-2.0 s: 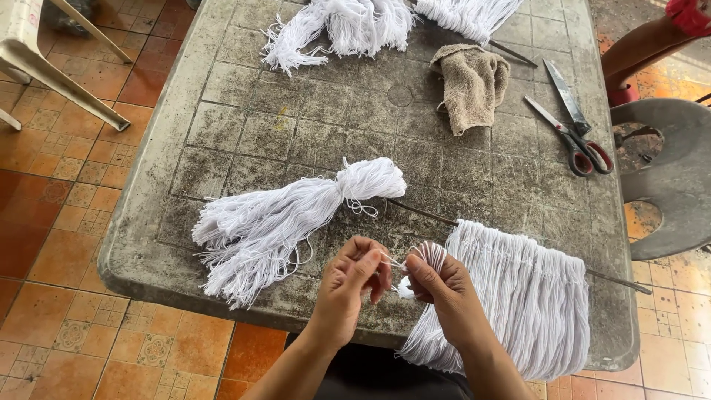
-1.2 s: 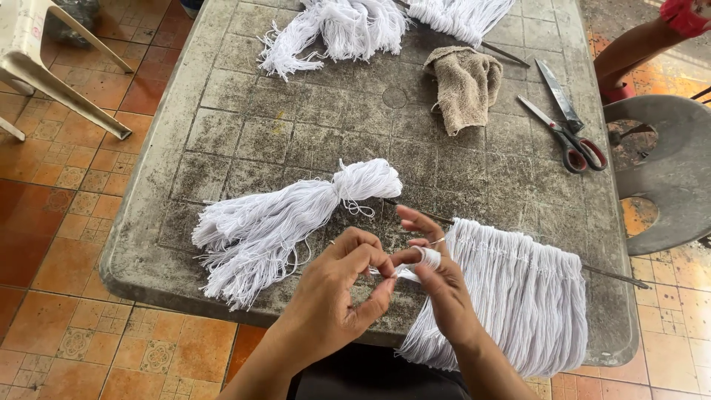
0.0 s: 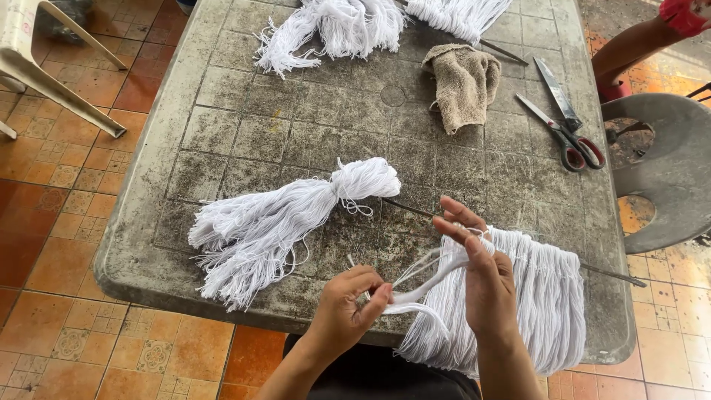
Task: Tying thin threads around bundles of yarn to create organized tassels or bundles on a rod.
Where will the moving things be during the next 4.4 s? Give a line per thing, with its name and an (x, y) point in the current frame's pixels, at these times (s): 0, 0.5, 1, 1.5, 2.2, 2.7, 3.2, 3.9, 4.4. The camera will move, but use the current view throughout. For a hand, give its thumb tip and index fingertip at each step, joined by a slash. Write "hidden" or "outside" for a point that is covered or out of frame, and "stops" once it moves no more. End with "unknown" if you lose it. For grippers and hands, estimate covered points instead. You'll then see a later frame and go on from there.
small hank of looped white threads: (424, 289) (418, 280) (424, 267) (469, 276) (399, 249) (474, 305) (459, 270) (469, 245) (478, 279)
thin white thread: hidden hidden hidden (358, 210) (366, 242) (385, 260) (420, 273) (422, 257) (412, 257)
left hand: (390, 287)/(390, 294) (420, 280)/(417, 274) (422, 276)/(407, 236) (368, 233)/(365, 220) (384, 276)/(379, 279) (336, 221)/(344, 213) (398, 251)/(418, 232) (424, 280)/(433, 283) (354, 266)/(358, 285)
right hand: (467, 242)/(435, 230) (459, 258)/(423, 256) (449, 237)/(418, 228) (637, 269)/(606, 287) (371, 248)/(374, 255) (409, 280)/(410, 278) (420, 289)/(417, 280) (437, 253)/(432, 243) (486, 238)/(479, 231)

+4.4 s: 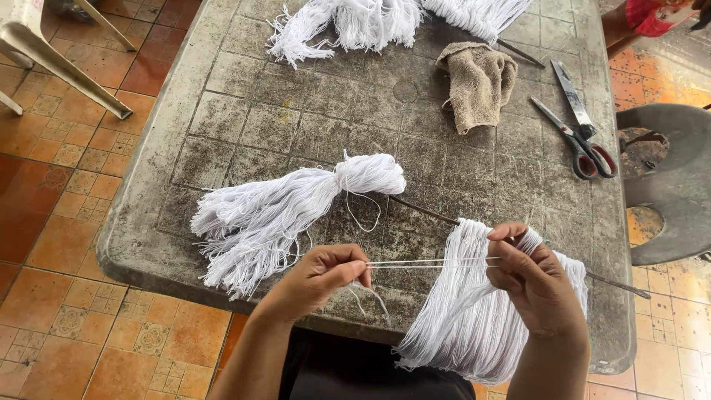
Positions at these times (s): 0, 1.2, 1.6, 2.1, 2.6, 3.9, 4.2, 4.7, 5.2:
small hank of looped white threads: (489, 289) (527, 298) (509, 253) (443, 264) (445, 271) (454, 264) (530, 296) (425, 253) (428, 279)
thin white thread: (422, 263) (428, 252) (406, 250) (405, 257) (408, 265) (413, 260) (448, 234) (400, 254) (387, 269)
left hand: (363, 270)/(366, 289) (352, 258)/(346, 259) (339, 240)/(334, 238) (382, 248)/(379, 235) (410, 265)/(408, 265) (411, 271)/(421, 234) (353, 251)/(363, 255) (391, 266)/(392, 256) (404, 286)/(409, 285)
right hand: (500, 248)/(492, 240) (555, 231)/(557, 233) (479, 264)/(477, 257) (401, 276)/(399, 267) (406, 281)/(403, 269) (418, 271)/(418, 271) (569, 216)/(578, 230) (397, 275)/(396, 246) (396, 294)/(391, 279)

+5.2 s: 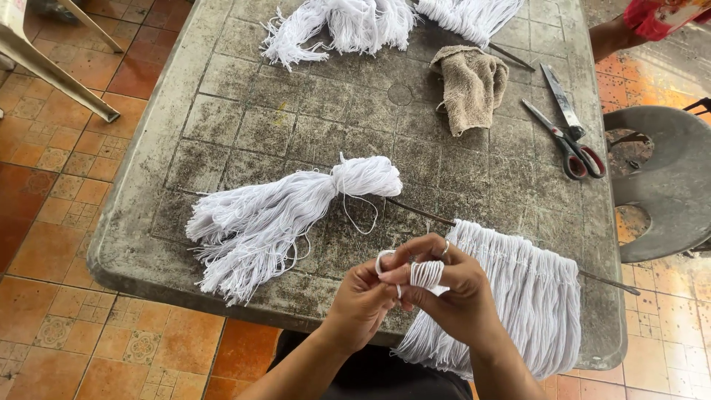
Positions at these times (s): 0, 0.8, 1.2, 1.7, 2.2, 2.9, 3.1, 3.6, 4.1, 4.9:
small hank of looped white threads: (427, 274) (452, 256) (447, 253) (431, 252) (449, 252) (431, 268) (440, 268) (438, 269) (474, 263) (409, 254)
thin white thread: (386, 267) (414, 266) (418, 258) (406, 264) (401, 261) (413, 263) (386, 263) hidden hidden hidden
thin white thread: hidden hidden hidden hidden hidden hidden hidden (365, 219) (359, 225) (362, 233)
left hand: (403, 283)/(408, 282) (415, 280)/(406, 275) (415, 271)/(417, 254) (401, 261)/(398, 264) (387, 261)/(388, 267) (412, 257)/(408, 250) (400, 256)/(397, 225) (389, 279)/(384, 303) (395, 267)/(391, 274) (396, 273)/(384, 273)
right hand: (396, 290)/(390, 275) (418, 268)/(415, 260) (423, 264)/(420, 272) (417, 256)/(417, 273) (424, 255)/(415, 257) (408, 301)/(415, 299) (464, 248)/(426, 234) (547, 231)/(531, 227) (451, 278)/(441, 273) (384, 247)/(374, 255)

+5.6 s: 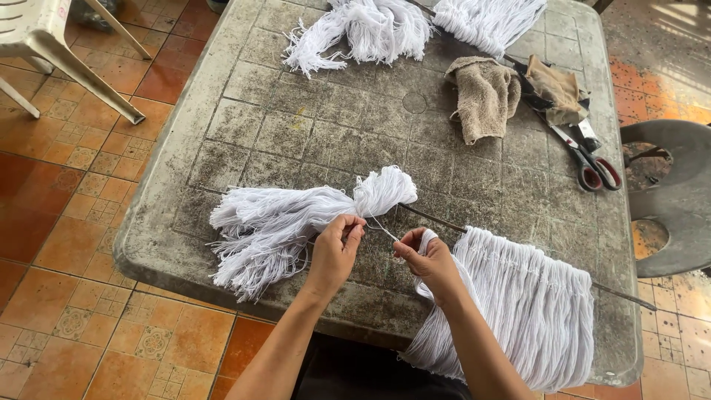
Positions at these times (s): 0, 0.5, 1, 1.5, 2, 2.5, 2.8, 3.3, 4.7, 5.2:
small hank of looped white threads: (429, 244) (480, 333) (507, 294) (507, 293) (422, 266) (424, 272) (430, 263) (434, 262) (445, 268) (476, 293)
thin white thread: (383, 230) (420, 277) (436, 252) (426, 244) (394, 265) (391, 254) (401, 258) (406, 252) (408, 249) (397, 229)
left hand: (358, 226)/(364, 225) (352, 211)/(354, 197) (385, 252)/(394, 235) (362, 247)/(374, 230) (383, 262)/(389, 249) (392, 259)/(398, 259) (400, 278)/(399, 271) (401, 269)/(396, 258) (399, 270)/(399, 246) (334, 230)/(336, 230)
right hand: (394, 243)/(400, 243) (564, 366)/(562, 378) (517, 249)/(520, 241) (526, 245)/(528, 237) (395, 278)/(390, 277) (396, 273)/(389, 272) (403, 265)/(394, 265) (403, 267)/(398, 271) (410, 271)/(410, 266) (474, 250)/(479, 240)

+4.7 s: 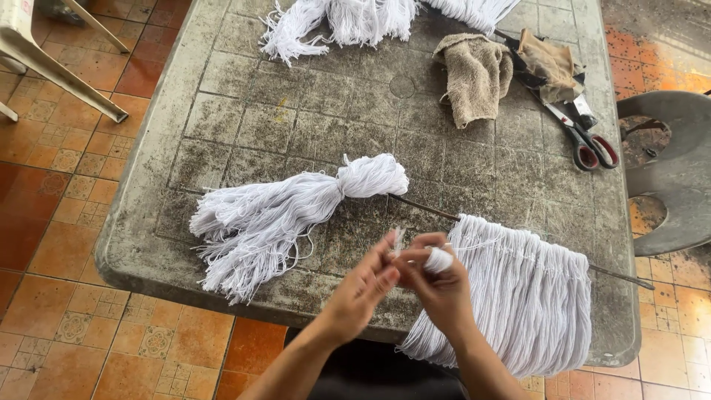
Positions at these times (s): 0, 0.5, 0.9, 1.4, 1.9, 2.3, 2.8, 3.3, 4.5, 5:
small hank of looped white threads: (438, 261) (472, 283) (440, 239) (413, 239) (433, 261) (450, 247) (439, 250) (439, 246) (445, 253) (454, 251)
thin white thread: (398, 244) (386, 223) (388, 242) (378, 245) (367, 268) (360, 259) (404, 255) (404, 252) (398, 258) (406, 264)
left hand: (389, 267)/(390, 240) (320, 228)/(323, 228) (376, 254)/(372, 252) (372, 254)/(378, 244) (392, 273)/(397, 260) (402, 278)/(398, 275) (395, 253)/(394, 252) (400, 258)/(399, 254) (393, 269)/(390, 275) (398, 281)/(391, 289)
right hand: (402, 265)/(402, 261) (468, 240)/(473, 229) (395, 250)/(393, 240) (379, 259)/(375, 247) (384, 282)/(383, 275) (411, 254)/(411, 253) (410, 262)/(408, 261) (416, 247)/(402, 253) (400, 260)/(407, 255) (407, 257)/(415, 249)

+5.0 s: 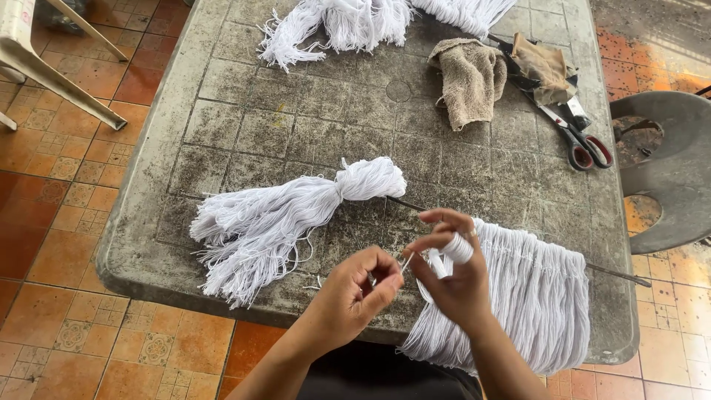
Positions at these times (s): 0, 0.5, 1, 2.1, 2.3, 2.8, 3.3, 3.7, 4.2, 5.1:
small hank of looped white threads: (453, 250) (427, 262) (433, 261) (470, 263) (506, 269) (425, 279) (390, 242) (391, 248) (396, 246) (439, 267)
thin white thread: (405, 263) (390, 282) (402, 268) hidden hidden hidden hidden hidden hidden hidden
thin white thread: hidden hidden hidden hidden hidden hidden (362, 218) (368, 220) (378, 217) (396, 234)
left hand: (399, 280)/(392, 288) (389, 260)/(385, 248) (397, 259)/(394, 260) (418, 282)/(416, 303) (370, 233)/(371, 234) (362, 203)/(360, 205) (356, 227)/(358, 224) (361, 232)/(362, 230) (375, 217)/(373, 219) (356, 210)/(355, 215)
right hand: (407, 257)/(415, 249) (446, 245)/(439, 255) (452, 235)/(421, 233) (569, 228)/(552, 226) (709, 300)/outside (448, 217)/(432, 221) (369, 218)/(365, 221) (373, 209)/(372, 213) (375, 225)/(376, 227) (423, 259)/(418, 257)

